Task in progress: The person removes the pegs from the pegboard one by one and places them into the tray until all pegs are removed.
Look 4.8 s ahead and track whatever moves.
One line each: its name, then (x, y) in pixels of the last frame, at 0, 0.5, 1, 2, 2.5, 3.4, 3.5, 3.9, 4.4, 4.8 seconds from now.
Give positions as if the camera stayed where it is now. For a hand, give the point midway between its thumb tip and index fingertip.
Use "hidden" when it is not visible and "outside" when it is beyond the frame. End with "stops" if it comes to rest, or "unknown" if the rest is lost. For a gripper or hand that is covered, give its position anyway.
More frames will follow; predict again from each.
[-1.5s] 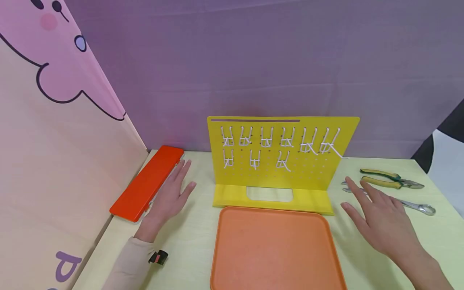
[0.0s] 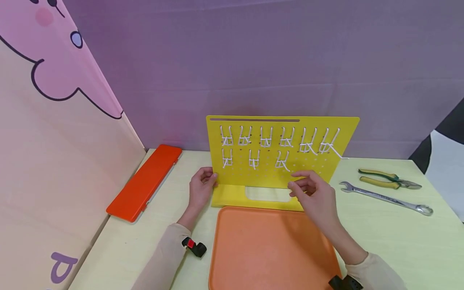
white wire peg hook: (282, 162) (282, 161) (282, 161) (283, 161) (274, 175) (251, 201) (249, 204) (239, 211) (230, 218) (227, 220)
right hand: (296, 180) (291, 170) (291, 169) (288, 170) (284, 175) (259, 195) (256, 198) (246, 203) (237, 209) (233, 210)

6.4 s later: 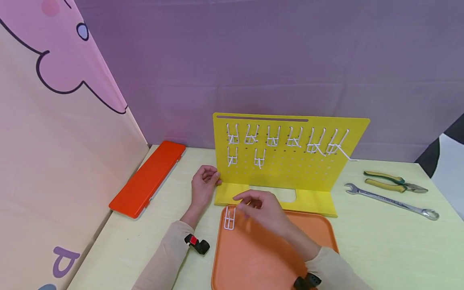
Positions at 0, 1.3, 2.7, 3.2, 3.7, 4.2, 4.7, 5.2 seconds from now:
white wire peg hook: (260, 160) (259, 158) (257, 158) (254, 169) (252, 190) (249, 206) (244, 217) (240, 219)
right hand: (245, 201) (268, 166) (265, 168) (265, 175) (263, 185) (258, 196) (253, 205) (248, 210)

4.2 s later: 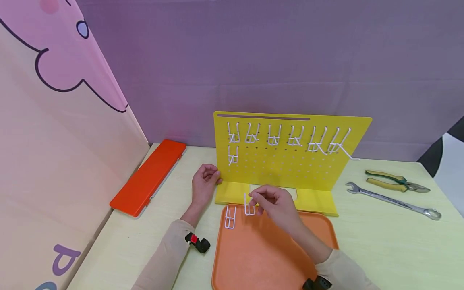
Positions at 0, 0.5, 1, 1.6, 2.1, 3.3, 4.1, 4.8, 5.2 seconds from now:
white wire peg hook: (249, 205) (244, 216) (241, 218) stops
right hand: (259, 195) (253, 204) (249, 209) (249, 210) (251, 204) (248, 171) (236, 163) stops

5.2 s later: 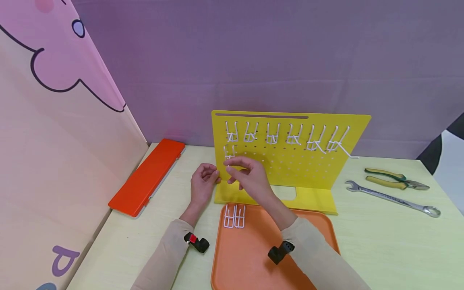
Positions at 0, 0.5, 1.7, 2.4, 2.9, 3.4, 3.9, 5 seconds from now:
white wire peg hook: (229, 155) (232, 162) (249, 193) (257, 208) (253, 216) (250, 218) stops
right hand: (235, 165) (240, 169) (258, 187) (265, 200) (261, 206) (257, 209) (257, 208) (281, 182)

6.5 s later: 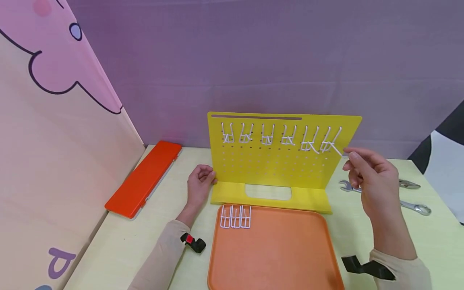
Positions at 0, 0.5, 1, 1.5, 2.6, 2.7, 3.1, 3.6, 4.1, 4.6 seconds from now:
long white wire peg hook: (330, 143) (330, 142) (330, 142) (330, 142) (332, 142) (331, 142) (334, 141) (326, 187) (297, 196) (272, 211)
right hand: (352, 152) (348, 154) (350, 155) (348, 156) (347, 158) (344, 159) (351, 158) (346, 164) (311, 179) (282, 195)

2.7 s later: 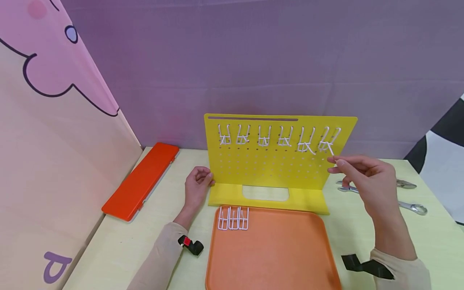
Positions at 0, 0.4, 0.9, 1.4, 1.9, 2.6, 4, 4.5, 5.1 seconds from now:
long white wire peg hook: (328, 143) (331, 142) (323, 187) (294, 197) (269, 212) (254, 222) stops
right hand: (340, 160) (347, 159) (342, 165) (308, 180) (280, 196) (264, 206) (274, 194) (310, 164) (313, 151)

